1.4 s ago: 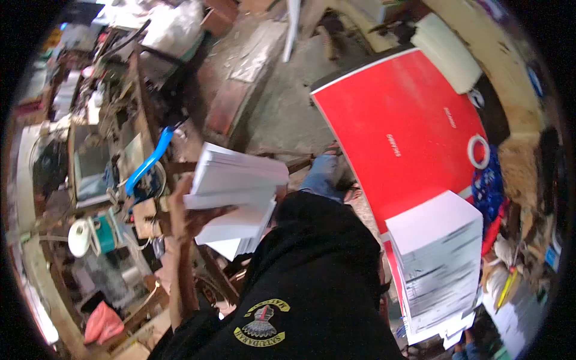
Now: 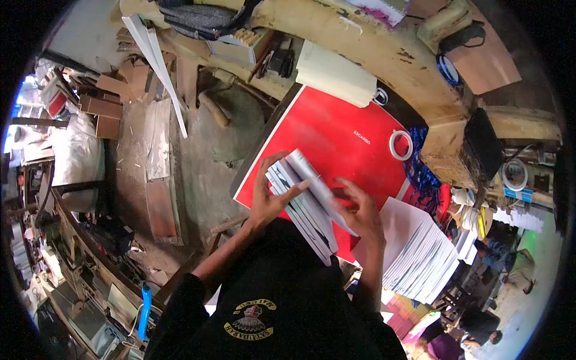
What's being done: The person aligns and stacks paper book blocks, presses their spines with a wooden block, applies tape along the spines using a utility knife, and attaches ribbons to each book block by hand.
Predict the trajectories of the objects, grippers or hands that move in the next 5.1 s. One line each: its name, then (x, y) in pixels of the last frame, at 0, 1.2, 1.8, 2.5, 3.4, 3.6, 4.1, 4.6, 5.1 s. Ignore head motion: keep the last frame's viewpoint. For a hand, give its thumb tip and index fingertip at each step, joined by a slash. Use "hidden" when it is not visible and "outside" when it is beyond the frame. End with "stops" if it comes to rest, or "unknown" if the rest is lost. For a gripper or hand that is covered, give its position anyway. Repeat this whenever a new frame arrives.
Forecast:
bundle of white paper book blocks: (301, 209) (302, 211) (303, 208) (302, 212) (302, 214) (302, 219) (325, 193) (351, 185) (340, 174)
white paper book block: (322, 191) (338, 164) (334, 153) (334, 153) hidden hidden hidden hidden hidden
left hand: (306, 186)/(288, 158) (302, 183)/(281, 146) (306, 181)/(286, 142) (303, 184)/(279, 141) (302, 187)/(273, 143) (293, 186)/(287, 174) (305, 128)/(312, 152) (340, 182)/(340, 163) (317, 147)/(314, 130)
right hand: (325, 204)/(334, 185) (366, 155)/(369, 146) (337, 194)/(337, 178) (314, 206)/(314, 183) (316, 202)/(320, 180) (351, 191)/(355, 176) (339, 207)/(345, 199) (377, 184)/(376, 173) (356, 210)/(367, 212)

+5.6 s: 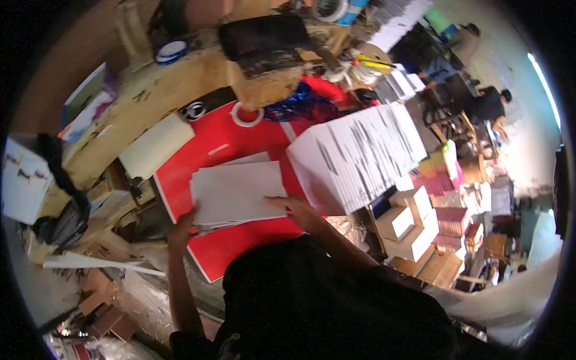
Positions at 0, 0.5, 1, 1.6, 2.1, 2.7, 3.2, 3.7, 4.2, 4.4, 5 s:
bundle of white paper book blocks: (239, 192) (264, 193) (258, 192) (319, 172) (313, 181) hidden hidden hidden hidden hidden hidden
stack of cream paper: (157, 146) (157, 146) (157, 146) (157, 146) (157, 146) (158, 146) (183, 176) (258, 206) (259, 210) (226, 231) (198, 260)
left hand: (196, 202)/(202, 210) (255, 249)/(253, 246) (246, 210)/(241, 160) (299, 170)/(314, 115) (300, 164)/(305, 125) (128, 157)/(136, 152) (160, 207)/(163, 203) (231, 222)/(229, 210) (240, 225)/(220, 201) (204, 255)/(190, 233) (170, 279)/(173, 270)
right hand: (278, 219)/(271, 200) (272, 200)/(281, 189) (274, 214)/(286, 181) (321, 207)/(358, 186) (310, 225)/(320, 218) (180, 131)/(187, 125) (208, 180)/(215, 167) (290, 221)/(290, 219) (284, 235)/(286, 224) (265, 247)/(265, 239) (215, 174)/(223, 156)

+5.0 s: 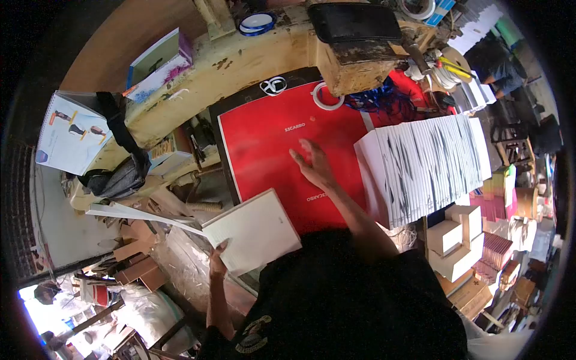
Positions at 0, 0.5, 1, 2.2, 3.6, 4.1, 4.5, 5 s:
stack of cream paper: (252, 232) (308, 192) (328, 191) (338, 194) stops
dark brown wooden block: hidden hidden hidden hidden (433, 115) (449, 95) (499, 181) (481, 202)
left hand: (220, 245)/(224, 237) (272, 196)/(280, 188) (297, 193)/(289, 185) (447, 248)/(470, 303) (412, 179)/(402, 151) (416, 174)/(408, 143) (462, 111)/(455, 103) (470, 112)/(466, 115)
right hand: (290, 152)/(300, 135) (354, 239)/(361, 230) (375, 238)/(384, 231) (443, 91)/(445, 88) (436, 115)/(430, 111) (455, 103)/(446, 92) (505, 181)/(496, 180) (483, 202)/(477, 195)

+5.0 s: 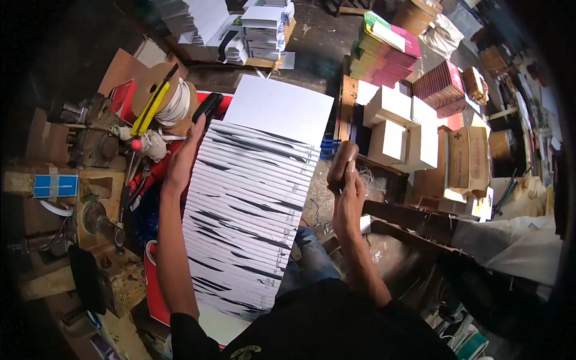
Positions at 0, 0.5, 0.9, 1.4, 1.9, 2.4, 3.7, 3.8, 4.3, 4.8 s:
dark brown wooden block: (342, 165) (320, 141) (324, 141) (337, 182) (324, 202) (312, 223) (293, 266) (280, 272) (285, 295) (281, 306)
left hand: (198, 130)/(212, 119) (239, 135)/(238, 104) (242, 143)/(237, 113) (182, 149)/(208, 145) (188, 149)/(210, 144) (184, 173)/(202, 164) (214, 237)/(202, 210) (214, 237)/(201, 208) (175, 224)/(199, 220) (168, 244)/(190, 238)
right hand: (342, 166)/(331, 160) (320, 149)/(340, 121) (327, 150)/(345, 124) (335, 184)/(322, 180) (322, 203)/(312, 196) (317, 231)/(309, 220) (278, 280)/(306, 261) (280, 282)/(303, 265) (288, 302)/(286, 288) (283, 313)/(278, 303)

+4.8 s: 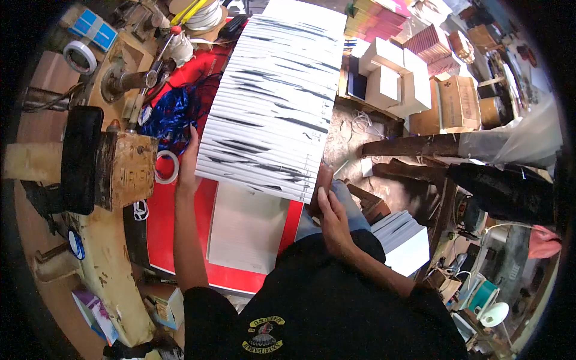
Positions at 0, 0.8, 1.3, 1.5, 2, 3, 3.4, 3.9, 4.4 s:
dark brown wooden block: (321, 187) (336, 189) (347, 182) (363, 159) (174, 233) (183, 142) (179, 167) (193, 151) (196, 126)
left hand: (188, 130)/(213, 129) (202, 285)/(196, 276) (221, 256)/(228, 245) (218, 262)/(232, 243) (225, 273)/(217, 264) (319, 224)/(304, 219) (298, 190)/(289, 191) (308, 193)/(294, 191) (325, 177)/(306, 188)
right hand: (327, 191)/(316, 189) (345, 187)/(333, 191) (354, 180)/(344, 183) (356, 173)/(355, 158) (190, 234)/(171, 223) (177, 135)/(181, 140) (180, 163)/(186, 168) (184, 147)/(194, 146) (191, 119)/(197, 126)

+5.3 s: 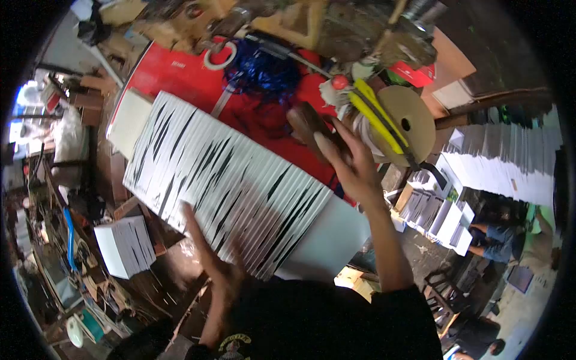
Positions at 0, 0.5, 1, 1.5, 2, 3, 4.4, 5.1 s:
dark brown wooden block: (313, 130) (382, 251) (358, 262) (352, 261) (350, 262) (345, 262) (348, 255) (220, 92)
left hand: (232, 237)/(188, 212) (294, 250)/(264, 213) (291, 248)/(261, 212) (279, 239)/(249, 201) (281, 242)/(241, 197) (107, 173)/(98, 166) (117, 115)/(120, 116) (201, 79)/(216, 64)
right hand: (320, 142)/(331, 118) (354, 247)/(369, 245) (332, 269)/(338, 251) (330, 266)/(340, 255) (329, 257)/(341, 247) (326, 262)/(343, 248) (332, 256)/(350, 246) (204, 97)/(228, 82)

